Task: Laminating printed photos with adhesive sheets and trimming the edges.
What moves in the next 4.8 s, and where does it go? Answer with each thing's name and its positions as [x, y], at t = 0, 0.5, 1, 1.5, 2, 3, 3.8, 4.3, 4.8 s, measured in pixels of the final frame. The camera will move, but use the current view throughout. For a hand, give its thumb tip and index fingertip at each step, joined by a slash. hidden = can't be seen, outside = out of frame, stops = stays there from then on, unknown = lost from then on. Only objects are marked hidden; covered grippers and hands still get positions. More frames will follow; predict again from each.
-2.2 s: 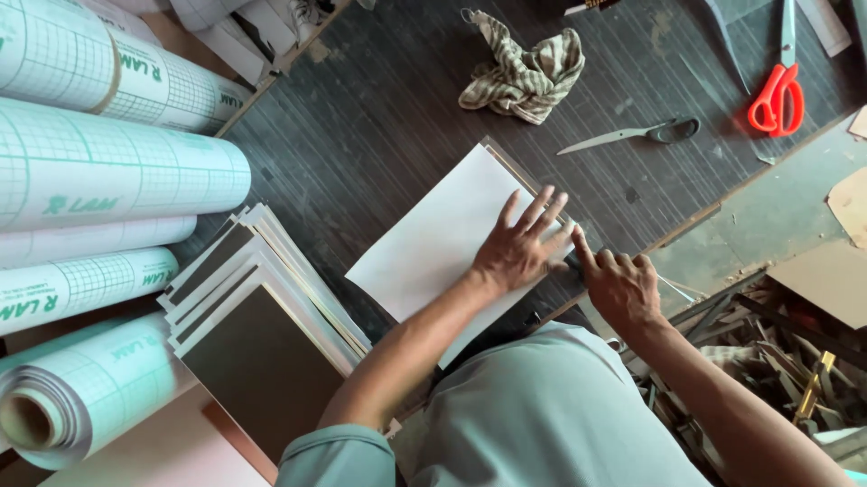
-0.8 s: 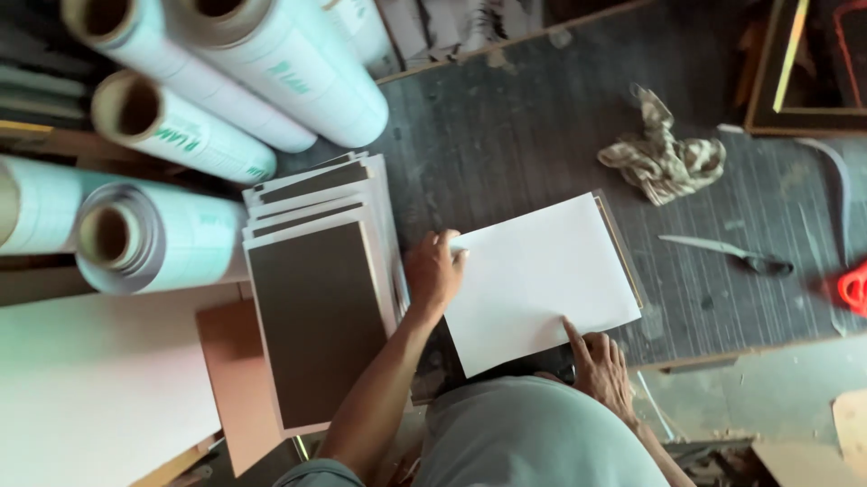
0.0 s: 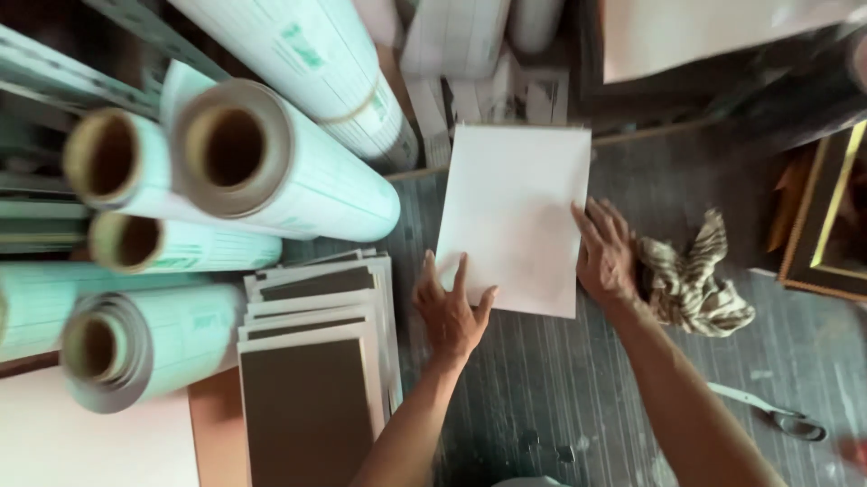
photo board covered with white sheet: [515, 219] [521, 193] [493, 232] stops
striped cloth rag: [694, 284] [694, 284] [676, 339] [544, 424] [368, 445] [582, 422] [485, 417] [611, 393] [749, 353]
deity photo board with dark back: [308, 410] [308, 410] [308, 410] [308, 410] [316, 381] [347, 384] [529, 407] [588, 348] [588, 348]
grid-backed lamination sheet: [305, 335] [305, 335] [305, 335] [305, 335] [281, 312] [302, 473] [545, 389] [537, 387] [546, 403]
left hand: [495, 285]/[463, 251] [484, 275]/[469, 252] [464, 298]/[437, 267] [266, 424]/[216, 421] [226, 406]/[228, 406] outside [453, 402]/[417, 387] [461, 405]/[436, 403] [464, 411]/[440, 407]
right hand: [589, 233]/[577, 206] [608, 197]/[588, 160] [637, 378]/[639, 347] outside/[509, 459] outside/[327, 477] [593, 453]/[596, 424] [489, 465]/[478, 445] [604, 422]/[601, 381] [710, 371]/[735, 349]

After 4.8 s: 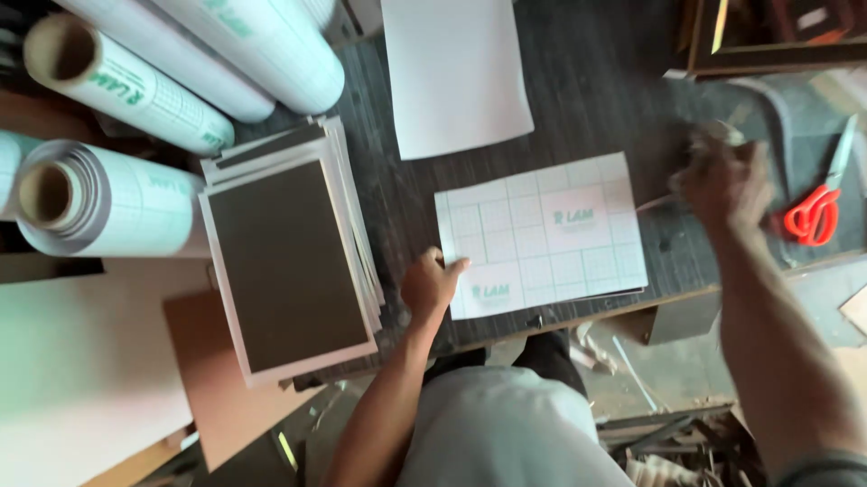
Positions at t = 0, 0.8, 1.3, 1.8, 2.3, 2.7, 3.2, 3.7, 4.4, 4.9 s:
striped cloth rag: [711, 152] [511, 283] [668, 240] [806, 145] [817, 190] stops
black-handled scissor blade: [657, 203] [657, 203] [657, 203] [657, 203] [657, 203] [756, 160] [662, 260] [708, 294] stops
grid-backed lamination sheet: [539, 235] [285, 223] [441, 185] [511, 250] [540, 251] [545, 248] [536, 243] [548, 236] stops
left hand: [466, 260]/[443, 264] [221, 327]/[212, 324] [340, 280]/[334, 274] [425, 295]/[421, 289] [447, 295]/[438, 292] [450, 292]/[437, 285] [445, 281]/[424, 268] [501, 270]/[482, 243] [609, 276]/[582, 207] [616, 281]/[576, 200]
right hand: [679, 167]/[698, 142] [513, 310]/[511, 293] [652, 263]/[654, 260] [782, 184]/[791, 154] [704, 203]/[700, 179] [746, 156]/[740, 146] [657, 240]/[652, 227] [680, 290]/[667, 272] [679, 297]/[658, 283] [678, 296]/[652, 284]

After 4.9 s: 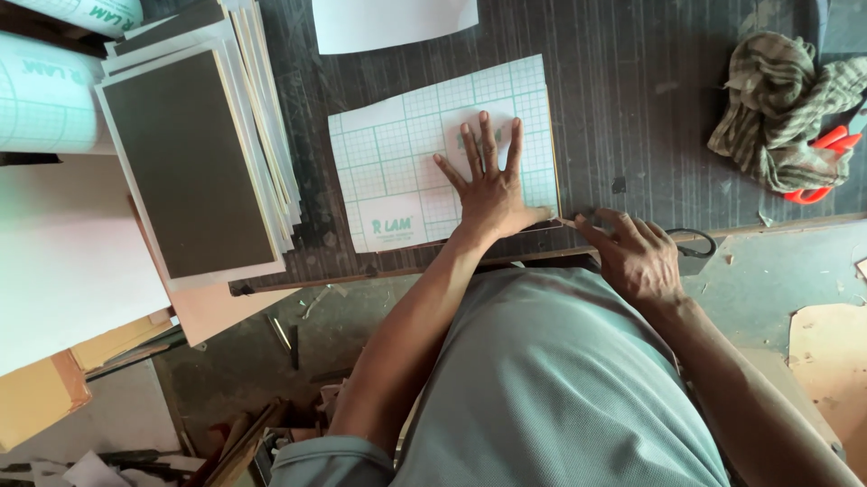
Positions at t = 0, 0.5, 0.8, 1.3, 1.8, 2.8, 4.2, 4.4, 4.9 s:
black-handled scissor blade: [637, 235] [633, 235] [632, 241] [632, 247] [628, 237] [644, 163] [681, 206] [669, 186] [669, 186]
grid-backed lamination sheet: [443, 156] [443, 156] [443, 156] [443, 156] [443, 156] [444, 170] [451, 175] stops
left hand: [553, 218]/[513, 122] [555, 217]/[515, 123] [555, 221]/[526, 136] [548, 225]/[538, 212] [542, 215]/[536, 211] [531, 201]/[532, 170] [538, 105]/[520, 102] [547, 115]/[520, 109] [532, 168]/[528, 132]
right hand: [606, 240]/[579, 224] [598, 240]/[575, 217] [599, 243]/[580, 219] [589, 242]/[575, 222] [569, 235]/[558, 212] [554, 134]/[550, 121] [589, 166]/[599, 159] [567, 185]/[585, 158] [545, 234]/[564, 219]

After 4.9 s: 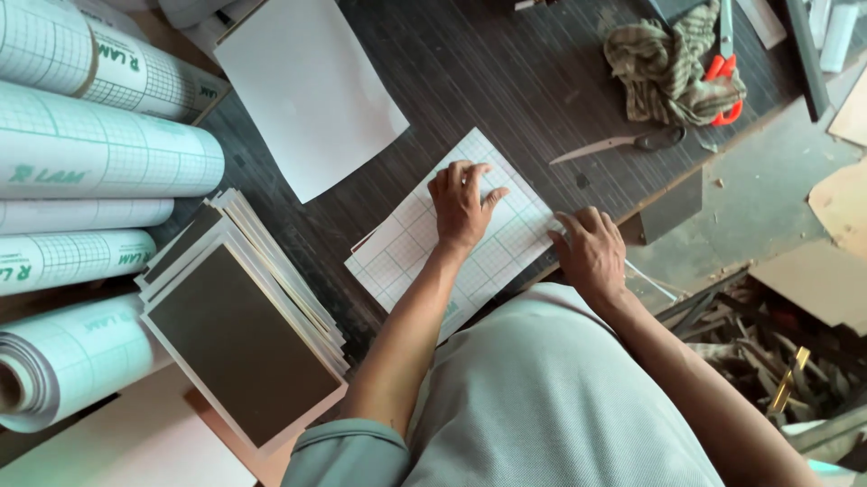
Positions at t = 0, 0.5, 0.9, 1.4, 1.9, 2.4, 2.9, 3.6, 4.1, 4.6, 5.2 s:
grid-backed lamination sheet: [454, 233] [454, 233] [454, 233] [444, 236] [439, 236] [440, 236] [439, 239] [444, 241] [444, 241] [435, 243] [406, 317]
left hand: [509, 193]/[488, 168] [504, 187]/[491, 181] [503, 187]/[490, 184] [501, 183]/[490, 185] [500, 179]/[491, 184] [491, 174]/[487, 181] [469, 147]/[464, 155] [483, 204]/[485, 171] [476, 174]/[468, 141] [525, 258]/[509, 207] [495, 353]/[483, 351]
right hand: [552, 236]/[559, 214] [555, 234]/[566, 232] [556, 230]/[563, 230] [542, 245]/[549, 239] [540, 243]/[544, 231] [530, 226]/[519, 194] [528, 227]/[516, 196] [531, 222]/[508, 185] [555, 259]/[544, 225] [541, 254]/[551, 250] [490, 338]/[506, 312]

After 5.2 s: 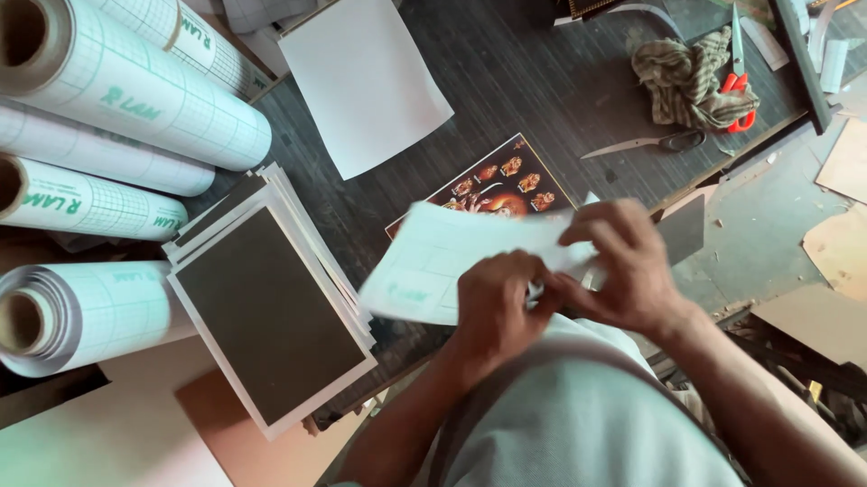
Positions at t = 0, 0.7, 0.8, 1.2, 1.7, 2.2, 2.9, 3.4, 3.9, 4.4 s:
deity photo board with dark back: [490, 192] [490, 192] [490, 192] [490, 192] [490, 192] [490, 192] [490, 192] [490, 192] [490, 192] [465, 199]
grid-backed lamination sheet: [461, 260] [476, 234] [477, 236] [480, 233] [480, 230] [478, 230] [474, 223] [474, 223] [474, 223] [481, 229]
left hand: [553, 283]/[543, 279] [512, 139]/[503, 140] [517, 141]/[506, 141] [517, 138]/[505, 141] [517, 135]/[506, 140] [513, 140]/[504, 142] [514, 148]/[501, 128] [549, 215]/[561, 182] [507, 158]/[507, 128] [436, 259]/[389, 238]
right hand: [553, 263]/[568, 240] [576, 229]/[584, 239] [577, 231]/[582, 241] [581, 226]/[589, 246] [580, 227]/[587, 243] [576, 228]/[599, 230] [596, 254]/[579, 213] [591, 247]/[578, 210] [587, 247]/[574, 209] [597, 244]/[584, 210]

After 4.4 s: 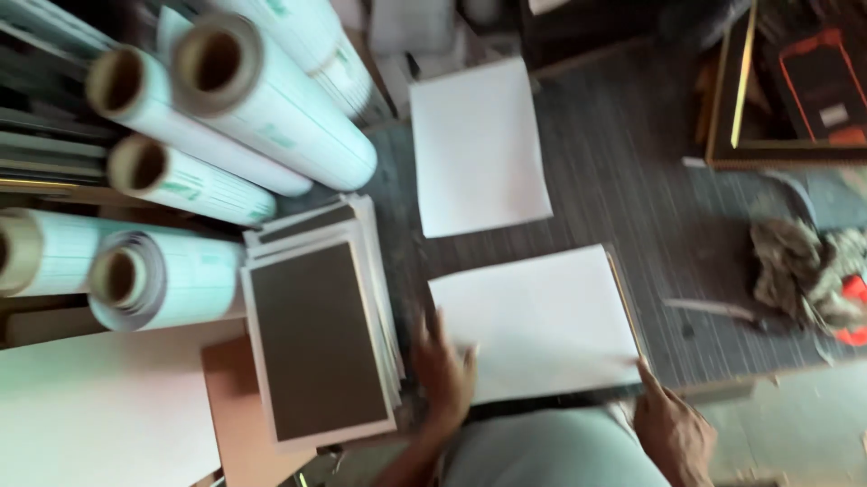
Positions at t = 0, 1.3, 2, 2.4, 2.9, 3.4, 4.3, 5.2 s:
black-handled scissor blade: [738, 314] [738, 314] [738, 314] [738, 314] [738, 314] [738, 314] [738, 314] [711, 295]
deity photo board with dark back: [542, 331] [461, 88] [473, 141] stops
grid-backed lamination sheet: [532, 325] [533, 94] [474, 215] stops
dark-backed photo board with grid sheet: [318, 341] [318, 341] [318, 341] [318, 341] [318, 341] [317, 333] [471, 318] [526, 322]
left hand: [479, 341]/[443, 305] [430, 159]/[437, 138] [471, 251]/[470, 231] [324, 309]/[298, 298] [293, 326]/[266, 324] [276, 329]/[275, 326] [431, 352]/[422, 343] [528, 371]/[536, 337]
right hand: [645, 394]/[644, 352] [637, 341]/[655, 360] [708, 297]/[714, 301] [717, 307]/[708, 338] [449, 381]/[437, 335] [424, 406]/[383, 348] [661, 289]/[651, 278] [726, 308]/[715, 281]

